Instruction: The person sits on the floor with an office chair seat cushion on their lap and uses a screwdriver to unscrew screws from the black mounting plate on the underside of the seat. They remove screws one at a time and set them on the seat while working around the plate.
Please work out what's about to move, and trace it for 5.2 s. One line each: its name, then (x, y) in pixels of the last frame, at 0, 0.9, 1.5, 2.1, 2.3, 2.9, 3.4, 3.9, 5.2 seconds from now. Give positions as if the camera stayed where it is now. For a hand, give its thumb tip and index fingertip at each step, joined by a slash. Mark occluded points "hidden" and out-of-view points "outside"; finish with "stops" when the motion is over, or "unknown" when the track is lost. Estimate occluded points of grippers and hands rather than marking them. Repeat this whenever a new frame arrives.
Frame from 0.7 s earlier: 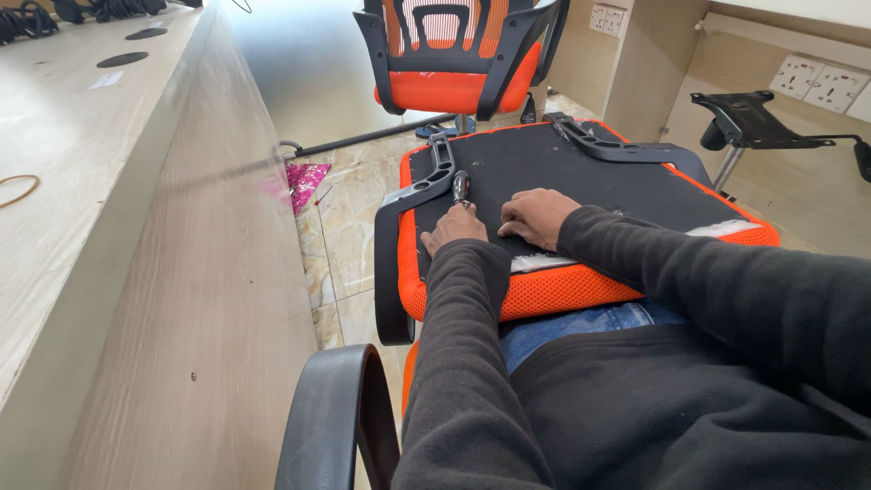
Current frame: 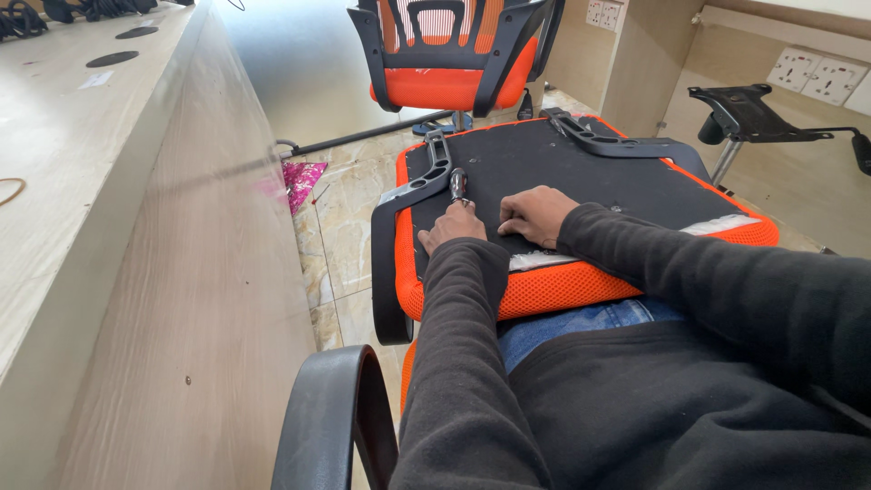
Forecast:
red and black screwdriver: (459, 193) (460, 193) (459, 192) (458, 192) (458, 191) (458, 190) (469, 185) (495, 174) (542, 151)
left hand: (468, 204)/(465, 212) (471, 203)/(467, 215) (471, 204)/(468, 213) (471, 204)/(466, 214) (470, 202)/(467, 214) (470, 203)/(466, 214) (476, 193)/(474, 204) (501, 189)/(494, 199) (463, 199)/(468, 195)
right hand: (502, 230)/(508, 223) (493, 227)/(511, 224) (496, 227)/(514, 224) (497, 230)/(513, 222) (500, 227)/(504, 220) (501, 226)/(503, 220) (504, 229)/(507, 221) (510, 225)/(510, 216) (531, 173)/(531, 177)

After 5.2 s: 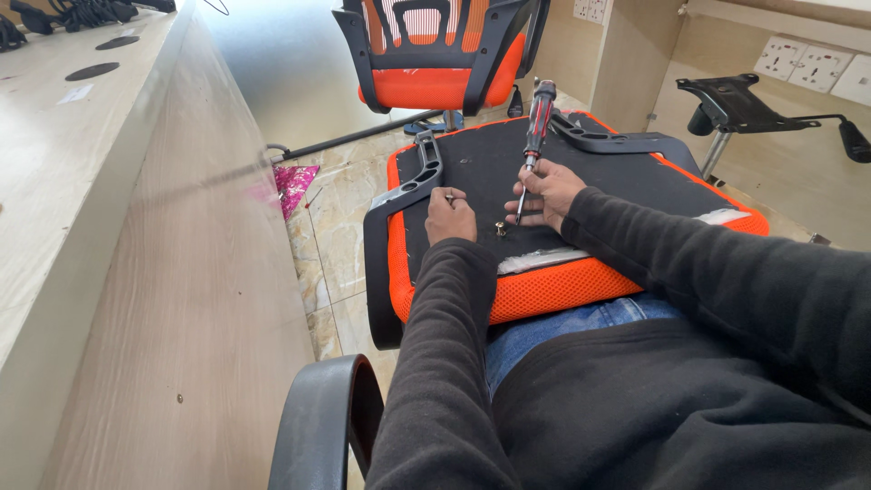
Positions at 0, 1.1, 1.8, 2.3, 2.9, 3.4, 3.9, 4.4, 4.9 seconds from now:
red and black screwdriver: (532, 150) (523, 137) (507, 139) (493, 140) (483, 146) (495, 142) stops
left hand: (455, 200)/(460, 196) (505, 229)/(497, 222) (508, 227)/(495, 222) (505, 220)/(496, 216) (510, 219)/(498, 218) (505, 213)/(494, 206) stops
right hand: (522, 171)/(522, 176) (512, 184)/(514, 169) (500, 187)/(499, 176) (489, 189)/(491, 185) (490, 187)/(489, 185) (492, 185)/(491, 182) stops

